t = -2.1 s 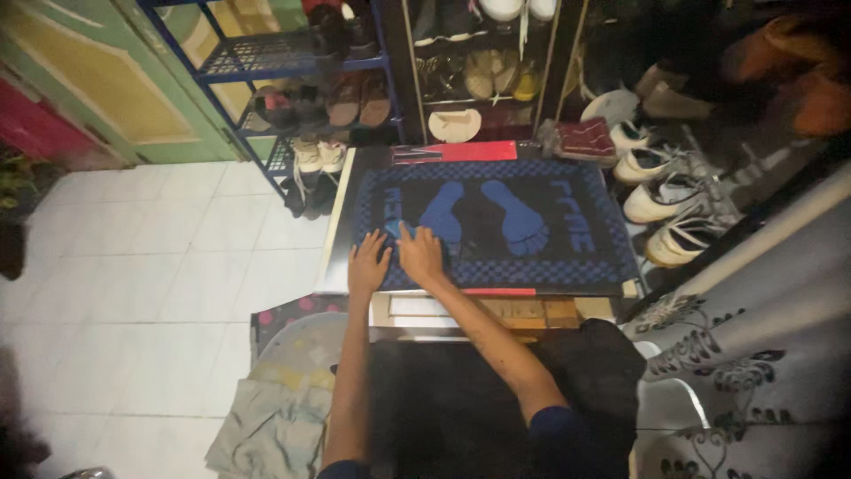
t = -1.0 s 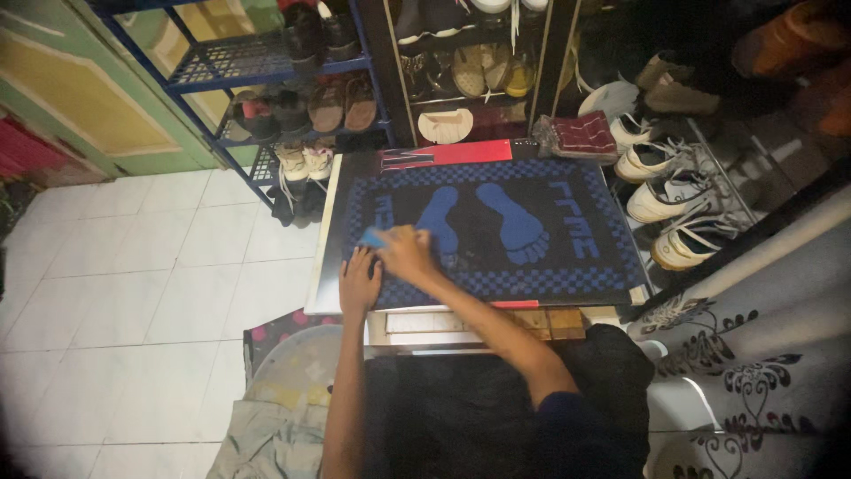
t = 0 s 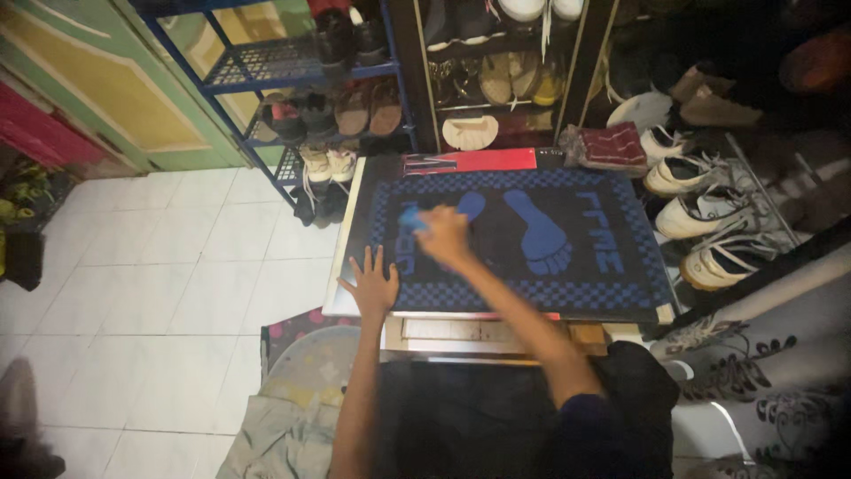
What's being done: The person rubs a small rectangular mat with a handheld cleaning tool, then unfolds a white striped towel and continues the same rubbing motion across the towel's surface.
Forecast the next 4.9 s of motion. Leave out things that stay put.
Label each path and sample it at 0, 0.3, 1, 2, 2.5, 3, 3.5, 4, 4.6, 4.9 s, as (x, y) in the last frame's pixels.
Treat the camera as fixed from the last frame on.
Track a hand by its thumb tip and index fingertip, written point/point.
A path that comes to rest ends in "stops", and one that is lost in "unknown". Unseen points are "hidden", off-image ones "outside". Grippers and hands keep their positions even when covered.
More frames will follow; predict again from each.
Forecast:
small blue scrub brush: (416, 220) (604, 196) (396, 210) (502, 190) (537, 176) (439, 202) (582, 185) (408, 187) (453, 179) (416, 212)
left hand: (392, 268)/(377, 248) (382, 271)/(376, 251) (381, 274)/(376, 253) (388, 206)/(381, 188) (383, 213)/(377, 196) stops
right hand: (418, 236)/(420, 217) (593, 203)/(612, 197) (398, 223)/(396, 205) (498, 202)/(505, 181) (530, 184)/(537, 166) (438, 216)/(439, 195) (572, 196)/(587, 176) (408, 200)/(408, 181) (451, 193)/(455, 176) (412, 229)/(409, 207)

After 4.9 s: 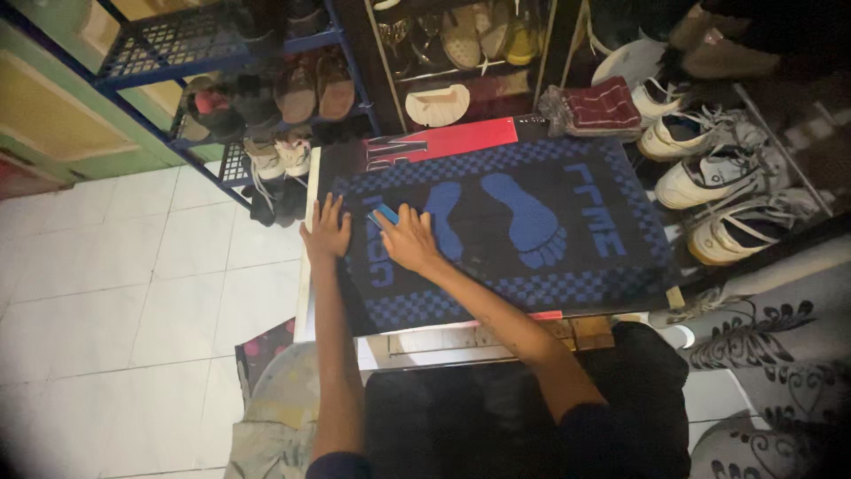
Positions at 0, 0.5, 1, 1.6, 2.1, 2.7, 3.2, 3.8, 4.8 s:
small blue scrub brush: (386, 217) (414, 215) (465, 209) (590, 192) (637, 184) (634, 180) (396, 288) (623, 258) (588, 256)
left hand: (347, 216)/(339, 197) (346, 216)/(338, 196) (347, 217)/(338, 196) (346, 217)/(338, 197) (346, 216)/(338, 195) (353, 259)/(344, 242) (352, 287)/(341, 264) (360, 286)/(349, 264) (359, 288)/(348, 265)
right hand: (383, 237)/(377, 212) (410, 234)/(406, 209) (460, 229)/(459, 203) (579, 212)/(580, 187) (621, 196)/(635, 172) (608, 191)/(623, 168) (393, 307)/(385, 285) (615, 272)/(620, 248) (586, 272)/(588, 246)

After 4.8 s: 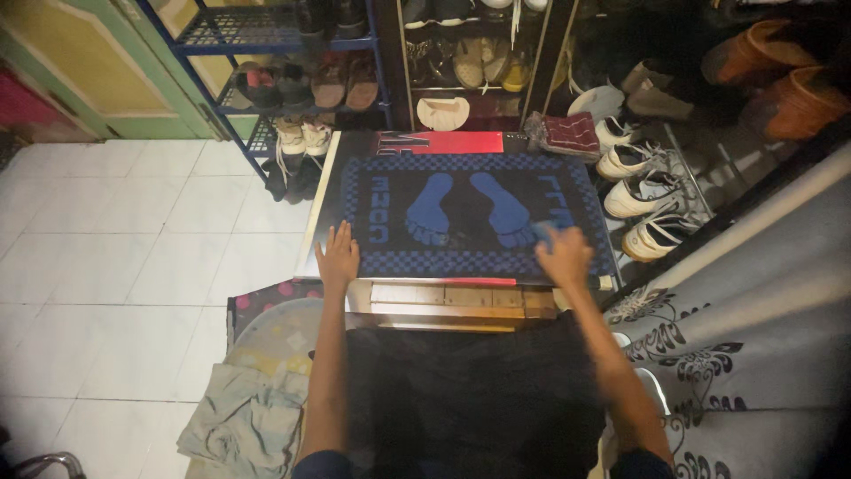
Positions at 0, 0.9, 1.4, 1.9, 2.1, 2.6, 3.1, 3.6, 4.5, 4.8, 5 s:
small blue scrub brush: (545, 234) (492, 242) (478, 225) (413, 241) (530, 240) (434, 212) (470, 209) (487, 202) (552, 204) (375, 208) (363, 211)
left hand: (354, 242)/(346, 222) (358, 239)/(345, 221) (352, 240)/(345, 223) (350, 239)/(344, 221) (352, 240)/(347, 222) (353, 245)/(345, 233) (358, 222)/(353, 203) (356, 219)/(351, 200) (350, 214)/(343, 197) (347, 213)/(343, 197) (343, 211)/(339, 195)
right hand: (542, 247)/(546, 227) (489, 257)/(495, 235) (476, 239)/(481, 221) (415, 258)/(418, 242) (527, 251)/(533, 234) (431, 226)/(436, 205) (468, 224)/(470, 209) (480, 217)/(487, 199) (535, 212)/(549, 194) (369, 221)/(372, 201) (364, 225)/(361, 204)

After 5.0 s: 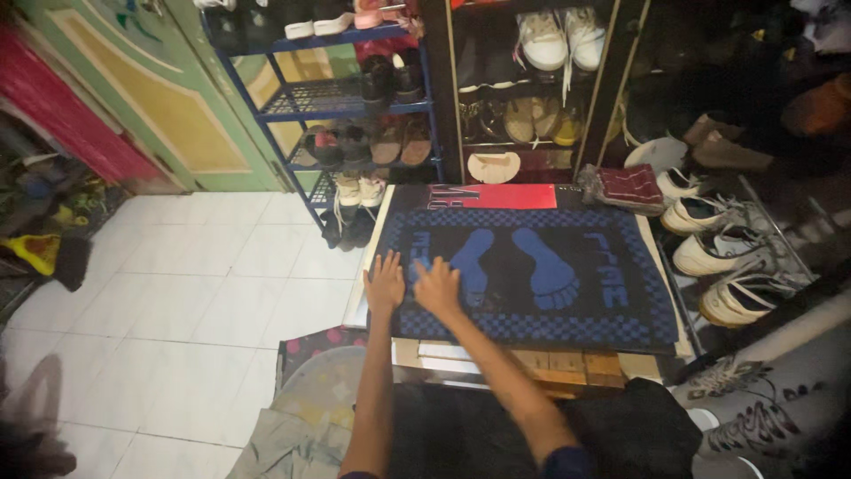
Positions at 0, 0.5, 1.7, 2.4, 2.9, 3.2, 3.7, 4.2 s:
small blue scrub brush: (419, 269) (629, 268) (526, 266) (634, 281) (613, 235) (619, 220) (640, 322) (640, 293)
blue and black footprint mat: (519, 273) (519, 278) (495, 278) (515, 283) (515, 280) (514, 273) (519, 283) (520, 283)
right hand: (419, 283)/(418, 262) (616, 274)/(634, 254) (519, 280)/(524, 267) (628, 298)/(632, 273) (606, 236)/(616, 216) (605, 222)/(620, 200) (633, 338)/(638, 312) (631, 304)/(637, 281)

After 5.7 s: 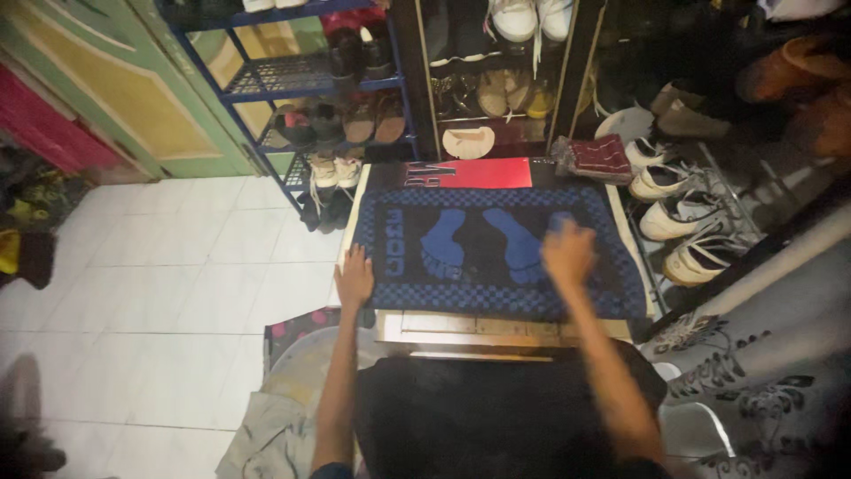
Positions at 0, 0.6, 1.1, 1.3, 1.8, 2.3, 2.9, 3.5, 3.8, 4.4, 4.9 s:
small blue scrub brush: (561, 225) (548, 259) (460, 248) (416, 255) (577, 231) (393, 259) (544, 230) (498, 233) (606, 241) (446, 226) (588, 233)
left hand: (370, 256)/(361, 241) (368, 260)/(359, 242) (366, 260)/(357, 242) (364, 259)/(355, 241) (365, 260)/(358, 242) (363, 260)/(355, 242) (364, 263)/(357, 245) (366, 263)/(359, 245) (367, 261)/(361, 244) (363, 260)/(357, 241) (378, 236)/(370, 233)
right hand: (550, 241)/(565, 226) (545, 273)/(551, 258) (458, 263)/(460, 246) (413, 267)/(416, 250) (569, 240)/(579, 223) (390, 268)/(389, 252) (540, 233)/(546, 223) (493, 248)/(491, 237) (596, 243)/(609, 229) (442, 239)/(443, 226) (580, 241)/(588, 226)

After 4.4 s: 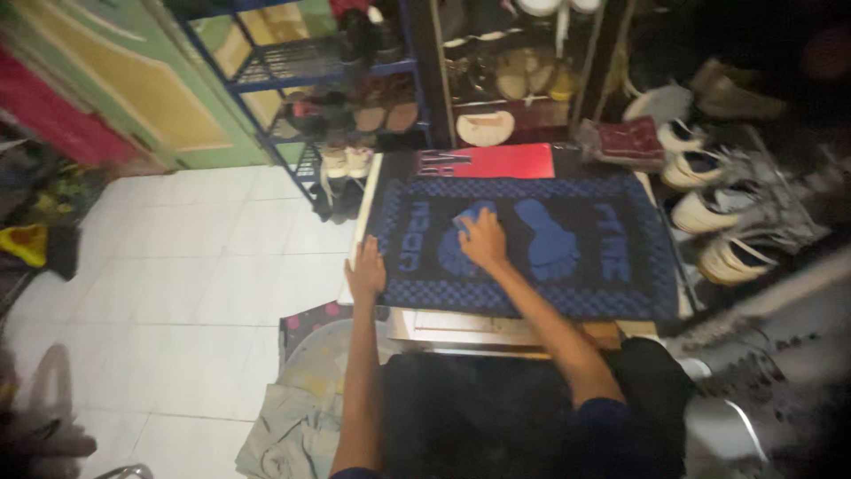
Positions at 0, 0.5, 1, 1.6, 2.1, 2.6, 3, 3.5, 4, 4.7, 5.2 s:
small blue scrub brush: (465, 221) (618, 228) (614, 219) (614, 219) (610, 214) (442, 230) (641, 228) (432, 230) (630, 227) (461, 208) (569, 188)
left hand: (379, 255)/(373, 235) (395, 231)/(386, 227) (418, 228)/(405, 209) (416, 228)/(397, 208) (415, 225)/(396, 209) (405, 226)/(394, 208) stops
right hand: (461, 234)/(463, 220) (609, 236)/(618, 220) (605, 224)/(617, 200) (605, 224)/(613, 202) (604, 221)/(614, 198) (435, 243)/(436, 220) (623, 233)/(637, 212) (429, 237)/(433, 216) (618, 231)/(634, 210) (456, 219)/(457, 209) (559, 197)/(563, 180)

